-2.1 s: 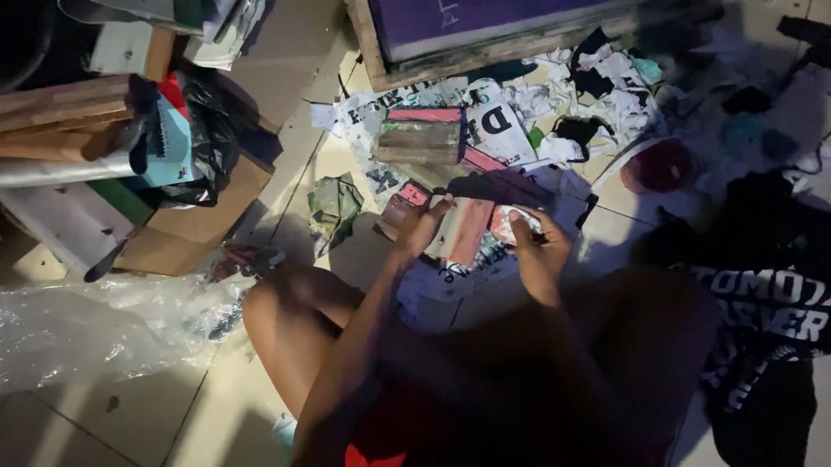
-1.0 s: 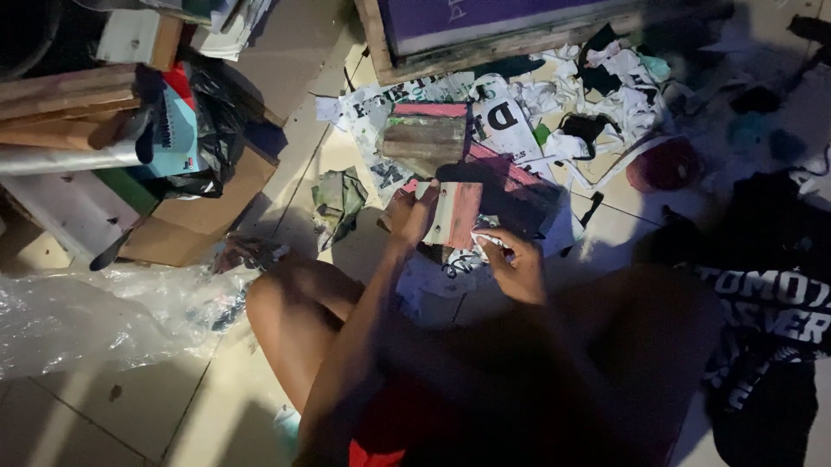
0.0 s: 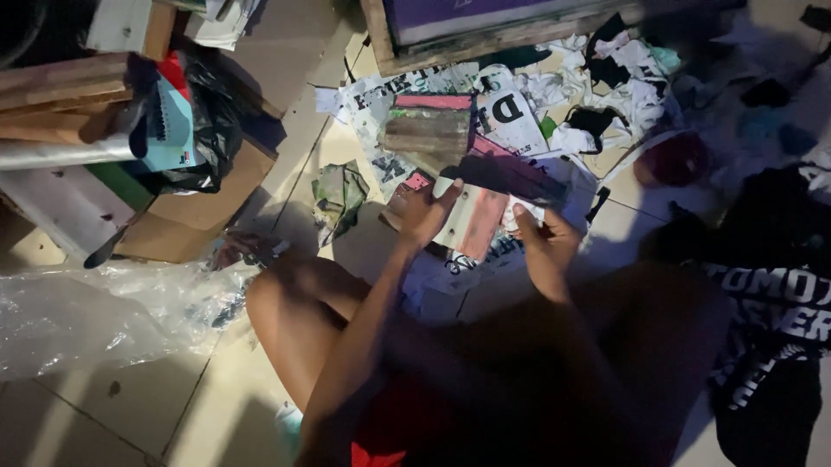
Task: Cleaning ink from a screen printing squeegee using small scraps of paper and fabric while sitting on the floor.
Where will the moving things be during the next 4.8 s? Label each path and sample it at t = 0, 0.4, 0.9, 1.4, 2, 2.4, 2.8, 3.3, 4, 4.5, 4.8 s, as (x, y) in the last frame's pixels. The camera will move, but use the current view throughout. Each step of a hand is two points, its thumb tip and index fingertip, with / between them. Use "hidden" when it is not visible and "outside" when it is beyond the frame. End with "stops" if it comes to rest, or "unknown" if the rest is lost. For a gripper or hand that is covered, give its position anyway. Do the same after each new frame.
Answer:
metal-handled squeegee with pink blade: (467, 218) (460, 213) (447, 205) (463, 213) (463, 211) (444, 195) (434, 183) (467, 217) (444, 198) (459, 210) (468, 219)
small ink-stained white scrap: (522, 213) (500, 232) (490, 250) (522, 212) (502, 222) (488, 224) (495, 219) (513, 217) (479, 236) (511, 217) (514, 213)
left hand: (465, 182)/(450, 187) (459, 179)/(443, 189) (442, 173)/(426, 192) (461, 177)/(446, 186) (453, 174)/(438, 184) (424, 167)/(422, 187) (406, 158)/(409, 179) (463, 188)/(445, 191) (430, 164)/(420, 183) (454, 173)/(440, 190) (463, 183)/(444, 187)
right hand: (518, 210)/(518, 212) (494, 228)/(493, 218) (484, 248)/(481, 240) (524, 207)/(525, 208) (501, 228)/(499, 212) (491, 234)/(483, 219) (503, 227)/(504, 220) (508, 223)/(509, 217) (490, 253)/(479, 242) (513, 214)/(514, 215) (513, 216)/(520, 213)

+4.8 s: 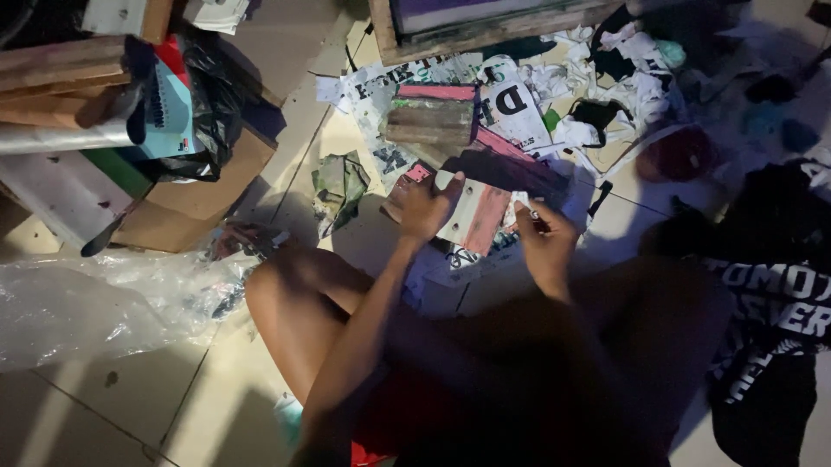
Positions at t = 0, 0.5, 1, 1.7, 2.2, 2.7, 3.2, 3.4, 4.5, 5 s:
metal-handled squeegee with pink blade: (470, 211) (464, 209) (454, 196) (467, 210) (465, 212) (462, 208) (467, 210) (464, 211) (445, 193) (471, 199)
small ink-stained white scrap: (517, 206) (501, 217) (489, 240) (516, 208) (511, 213) (502, 224) (512, 211) (507, 214) (479, 245) (518, 216)
left hand: (466, 175)/(447, 179) (459, 172)/(443, 187) (436, 160)/(430, 183) (461, 177)/(444, 182) (465, 176)/(446, 180) (453, 174)/(437, 180) (456, 180)/(442, 184) (459, 176)/(444, 188) (431, 164)/(423, 176) (469, 171)/(450, 174)
right hand: (516, 209)/(522, 206) (501, 222)/(502, 210) (499, 239)/(497, 227) (516, 207)/(519, 202) (517, 213)/(516, 205) (502, 223)/(503, 215) (513, 209)/(513, 204) (507, 213)/(506, 206) (487, 243)/(483, 233) (521, 208)/(527, 201)

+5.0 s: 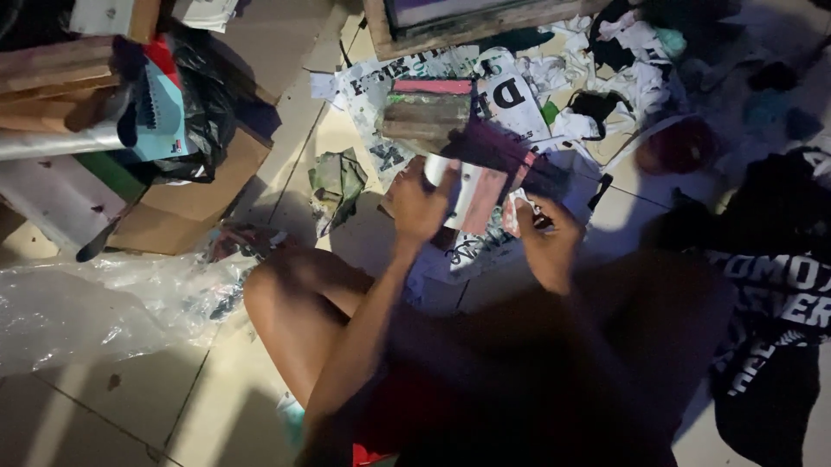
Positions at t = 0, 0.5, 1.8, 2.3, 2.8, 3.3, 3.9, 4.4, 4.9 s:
metal-handled squeegee with pink blade: (466, 195) (484, 207) (471, 209) (466, 200) (457, 194) (468, 199) (473, 207) (462, 197) (453, 185)
small ink-stained white scrap: (514, 211) (524, 208) (493, 210) (479, 225) (466, 234) (511, 220) (497, 210) (469, 232) (487, 239)
left hand: (464, 167)/(445, 170) (489, 193)/(465, 190) (478, 189)/(454, 186) (468, 178)/(444, 181) (460, 167)/(432, 172) (468, 177)/(446, 177) (480, 186)/(458, 191) (462, 169)/(440, 181) (448, 156)/(430, 171)
right hand: (518, 203)/(523, 195) (522, 203)/(514, 194) (488, 226)/(490, 216) (475, 236)/(473, 223) (468, 249)/(471, 249) (516, 213)/(513, 198) (494, 220)/(495, 209) (473, 249)/(471, 235) (484, 229)/(482, 216)

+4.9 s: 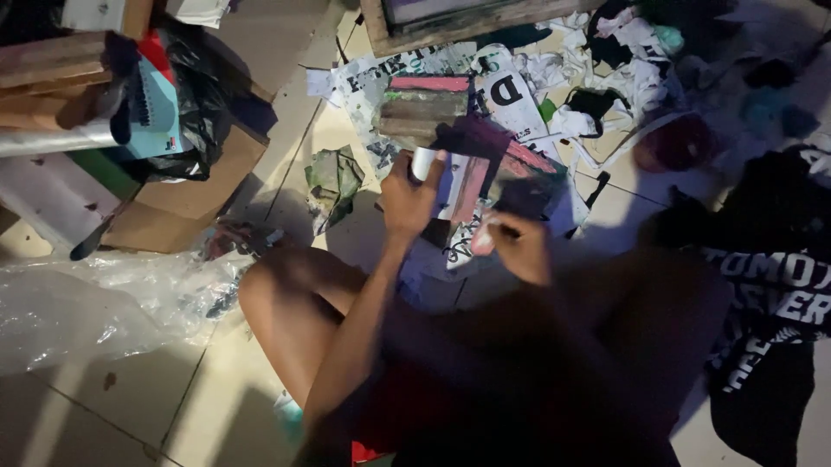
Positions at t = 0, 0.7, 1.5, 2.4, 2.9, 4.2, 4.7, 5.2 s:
metal-handled squeegee with pink blade: (451, 183) (470, 202) (468, 202) (471, 205) (477, 205) (484, 210) (477, 207) (474, 198)
small ink-stained white scrap: (484, 237) (504, 186) (500, 187) (509, 199) (518, 196) (516, 198) (517, 206) (507, 204)
left hand: (446, 155)/(428, 169) (469, 172)/(451, 180) (468, 172)/(447, 179) (476, 174)/(455, 180) (478, 177)/(458, 187) (486, 185)/(466, 191) (477, 181)/(457, 188) (478, 177)/(458, 183)
right hand: (482, 228)/(479, 214) (502, 207)/(500, 178) (495, 208)/(495, 179) (497, 199)/(505, 188) (514, 195)/(520, 187) (514, 196)/(520, 196) (526, 191)/(528, 190) (513, 189)/(521, 191)

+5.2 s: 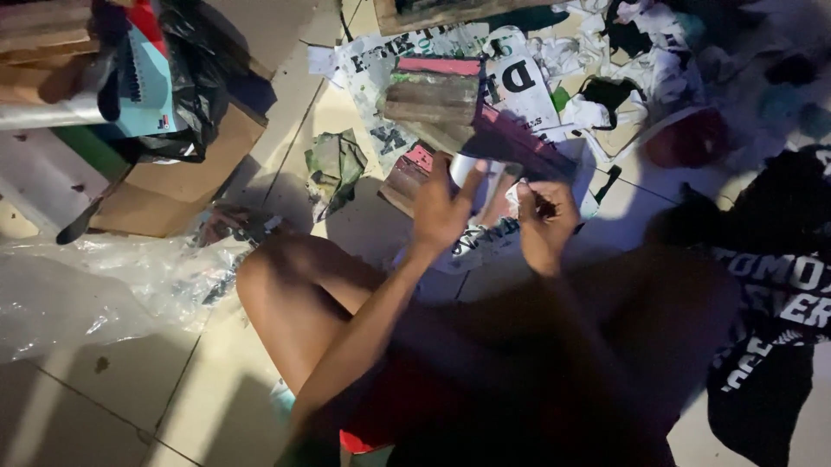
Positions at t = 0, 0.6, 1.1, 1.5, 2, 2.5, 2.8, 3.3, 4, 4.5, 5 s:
metal-handled squeegee with pink blade: (483, 189) (497, 199) (488, 191) (502, 200) (502, 201) (484, 194) (480, 189) (495, 199) (479, 181) (487, 200) (469, 180)
small ink-stained white scrap: (515, 196) (527, 194) (521, 194) (534, 198) (532, 188) (505, 195) (502, 205) (526, 186) (492, 210) (511, 194) (480, 210)
left hand: (489, 167)/(466, 173) (503, 182)/(484, 182) (486, 169)/(472, 166) (501, 185)/(482, 185) (502, 182)/(486, 181) (490, 169)/(475, 174) (477, 161)/(461, 159) (499, 173)/(487, 166) (468, 153)/(443, 144) (495, 170)/(482, 166) (456, 151)/(446, 151)
right hand: (522, 181)/(531, 182) (537, 187)/(540, 190) (527, 181)/(536, 186) (551, 185)/(549, 187) (535, 181)/(544, 181) (505, 196)/(503, 192) (510, 200)/(507, 197) (533, 191)/(530, 185) (494, 205)/(490, 205) (513, 194)/(509, 191) (481, 214)/(474, 212)

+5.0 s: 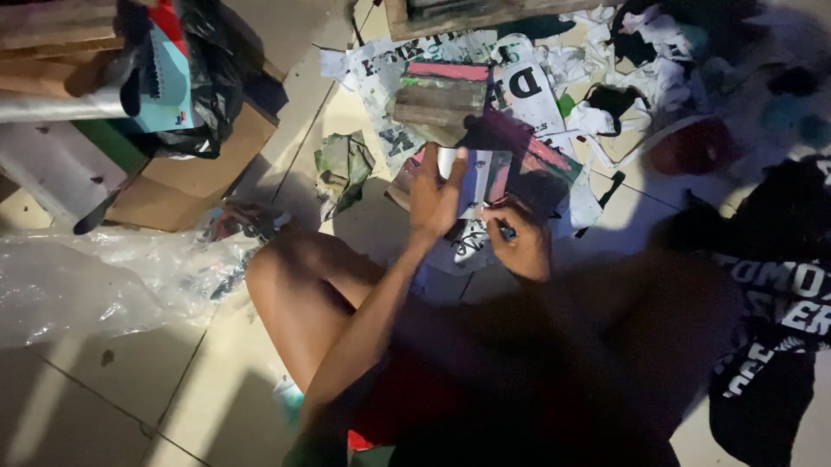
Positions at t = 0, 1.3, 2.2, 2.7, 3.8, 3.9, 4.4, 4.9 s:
metal-handled squeegee with pink blade: (474, 182) (478, 181) (474, 177) (479, 190) (467, 178) (474, 181) (484, 197) (490, 202)
small ink-stained white scrap: (484, 211) (488, 212) (488, 209) (501, 211) (482, 212) (488, 212) (503, 203) (513, 199)
left hand: (461, 152)/(451, 153) (479, 150)/(459, 146) (464, 143)/(437, 134) (486, 156)/(457, 148) (462, 145)/(449, 150) (478, 153)/(457, 145) (491, 171)/(472, 158) (498, 174)/(488, 166)
right hand: (485, 215)/(478, 214) (491, 213)/(488, 210) (492, 211)/(486, 207) (505, 208)/(503, 206) (485, 217)/(481, 213) (490, 212)/(485, 209) (506, 202)/(505, 197) (519, 195)/(522, 197)

